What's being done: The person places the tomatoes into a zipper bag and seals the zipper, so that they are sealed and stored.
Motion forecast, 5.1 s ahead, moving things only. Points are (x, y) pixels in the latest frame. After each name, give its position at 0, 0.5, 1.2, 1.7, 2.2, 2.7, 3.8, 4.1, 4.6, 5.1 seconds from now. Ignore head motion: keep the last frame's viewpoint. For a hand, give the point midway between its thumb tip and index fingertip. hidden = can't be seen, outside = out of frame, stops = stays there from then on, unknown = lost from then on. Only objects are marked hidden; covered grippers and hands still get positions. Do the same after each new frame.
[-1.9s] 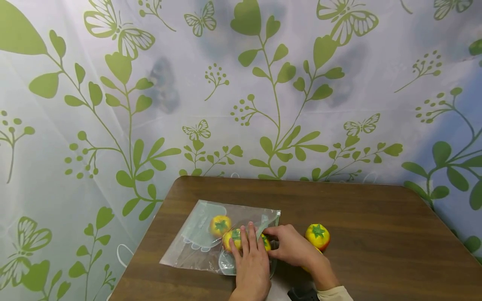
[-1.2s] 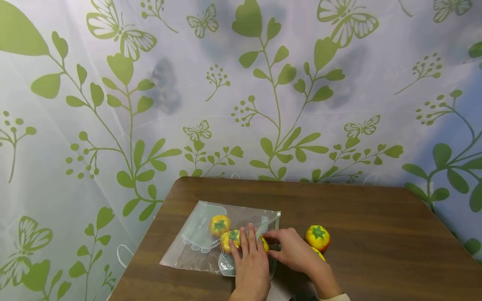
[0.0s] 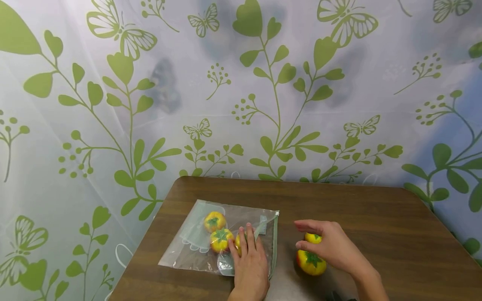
yellow-red tomato: (314, 237) (314, 237) (314, 237) (316, 236) (317, 237) (323, 235) (275, 233) (270, 235) (267, 233) (264, 232)
right hand: (298, 236) (335, 236) (335, 236) (324, 235) (325, 235) (330, 234) (280, 232) (274, 234) stops

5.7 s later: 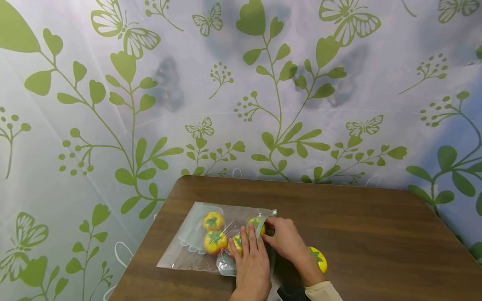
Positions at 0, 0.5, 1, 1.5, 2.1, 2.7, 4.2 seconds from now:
yellow-red tomato: (237, 245) (234, 249) (237, 258) stops
yellow-red tomato: (256, 227) (251, 228) (276, 245) stops
yellow-red tomato: (317, 260) (317, 260) (317, 260) (317, 260) (317, 260) (320, 268) (280, 247)
right hand: (264, 234) (264, 235) (288, 238) (315, 244) (336, 265) (330, 269) (288, 247)

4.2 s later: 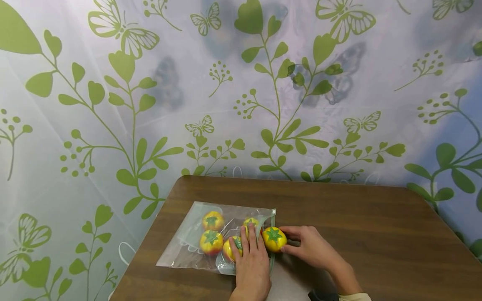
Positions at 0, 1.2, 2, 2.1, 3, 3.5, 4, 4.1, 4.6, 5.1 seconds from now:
clear zipper bag: (218, 238) (218, 237) (218, 237) (219, 237) (222, 237) (222, 237) (224, 237) (225, 236) (223, 241) (242, 251)
yellow-red tomato: (212, 222) (212, 222) (212, 222) (212, 222) (212, 222) (211, 217) (210, 213) (209, 213) (206, 216) (220, 236)
yellow-red tomato: (212, 242) (212, 242) (212, 242) (212, 242) (212, 242) (212, 242) (212, 245) (211, 246) (211, 248) (226, 259)
yellow-red tomato: (233, 248) (233, 248) (233, 248) (233, 248) (233, 248) (233, 248) (233, 248) (233, 247) (231, 247) (252, 253)
yellow-red tomato: (252, 227) (252, 227) (252, 227) (252, 227) (252, 227) (252, 227) (252, 227) (248, 205) (231, 214) (231, 215)
yellow-red tomato: (274, 239) (249, 231) (250, 232) (250, 232) (250, 232) (250, 232) (250, 232) (252, 232) (250, 231) (261, 229)
left hand: (266, 256) (265, 254) (267, 255) (269, 254) (262, 212) (264, 200) (268, 206) (269, 207) (263, 213) (261, 209)
right hand: (283, 239) (262, 237) (283, 235) (288, 236) (295, 266) unknown

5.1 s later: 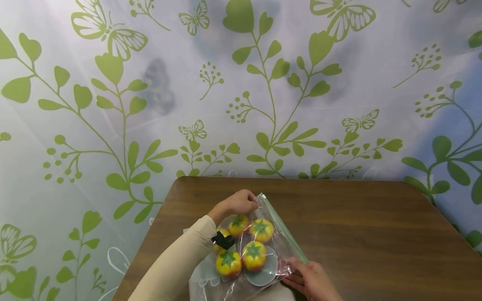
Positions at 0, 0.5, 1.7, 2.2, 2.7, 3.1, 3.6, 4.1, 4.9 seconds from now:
clear zipper bag: (242, 253) (252, 249) (252, 250) (250, 250) (251, 249) (253, 248) (253, 249) (254, 250) (263, 250)
yellow-red tomato: (220, 239) (225, 248) (229, 246) (228, 246) (228, 246) (230, 244) (230, 245) (231, 246) (236, 247)
yellow-red tomato: (228, 263) (243, 267) (243, 268) (241, 268) (241, 267) (242, 265) (242, 267) (242, 268) (255, 265)
yellow-red tomato: (254, 255) (268, 256) (269, 257) (268, 258) (268, 258) (269, 258) (269, 258) (270, 259) (280, 256)
yellow-red tomato: (238, 223) (241, 227) (242, 228) (242, 228) (242, 228) (244, 227) (244, 227) (245, 227) (250, 229)
yellow-red tomato: (261, 230) (266, 227) (268, 227) (268, 230) (268, 229) (270, 229) (269, 230) (269, 230) (275, 228)
left hand: (260, 209) (260, 196) (263, 191) (264, 192) stops
right hand: (289, 265) (308, 241) (263, 185) (264, 190) (275, 199) (288, 213) (309, 243) (324, 257) (331, 246)

